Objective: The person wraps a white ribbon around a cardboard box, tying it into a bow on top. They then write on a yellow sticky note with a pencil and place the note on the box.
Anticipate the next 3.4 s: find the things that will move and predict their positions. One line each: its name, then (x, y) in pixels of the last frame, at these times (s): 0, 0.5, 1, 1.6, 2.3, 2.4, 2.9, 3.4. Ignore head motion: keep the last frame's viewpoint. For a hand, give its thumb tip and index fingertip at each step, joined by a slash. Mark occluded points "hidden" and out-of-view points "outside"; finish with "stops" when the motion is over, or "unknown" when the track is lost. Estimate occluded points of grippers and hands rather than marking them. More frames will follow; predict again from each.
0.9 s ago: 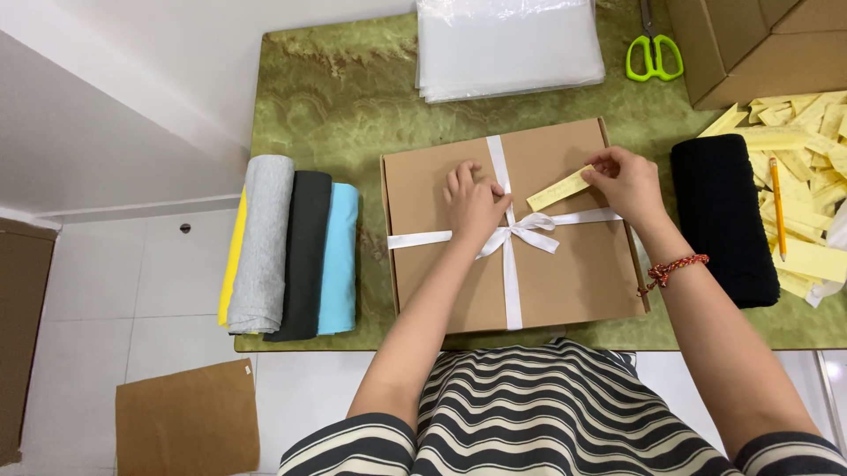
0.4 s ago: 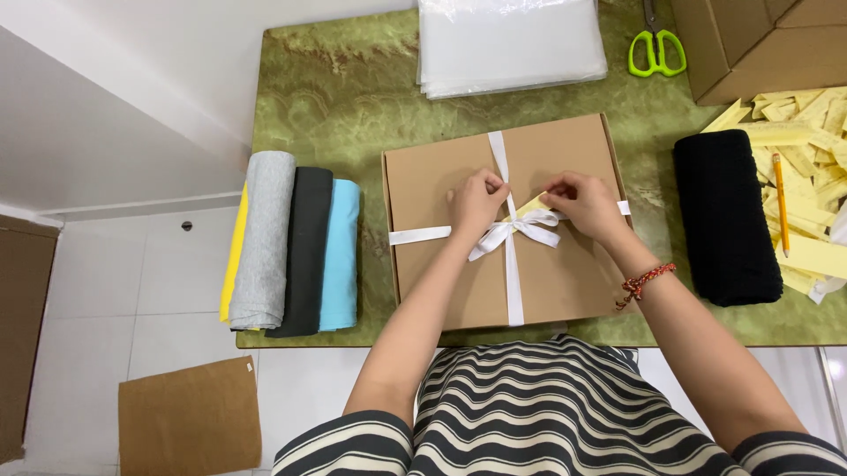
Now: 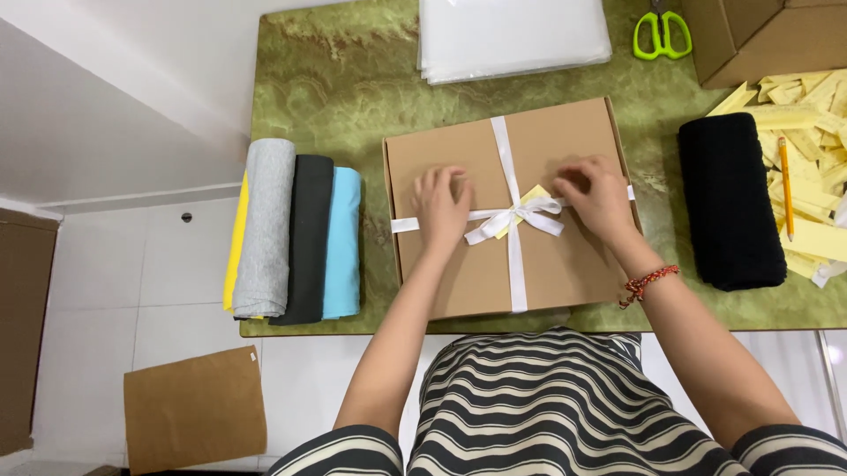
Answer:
cardboard box with white ribbon bow: (511, 209) (511, 203) (513, 223) (506, 131) (196, 19) (200, 38) (237, 47) (234, 39)
yellow sticky note: (521, 212) (524, 207) (519, 220) (509, 117) (188, 2) (198, 24) (240, 41) (237, 32)
left hand: (467, 185)/(461, 176) (410, 238)/(385, 229) (396, 263)/(403, 275) (322, 193)/(353, 195) (84, 104)/(99, 127) (118, 115)/(124, 138) (217, 132)/(231, 148) (214, 106)/(208, 106)
right hand: (554, 183)/(561, 170) (631, 240)/(627, 243) (631, 254)/(628, 255) (672, 181)/(653, 165) (352, 52)/(361, 54) (337, 61)/(351, 51) (355, 82)/(369, 72) (418, 168)/(415, 143)

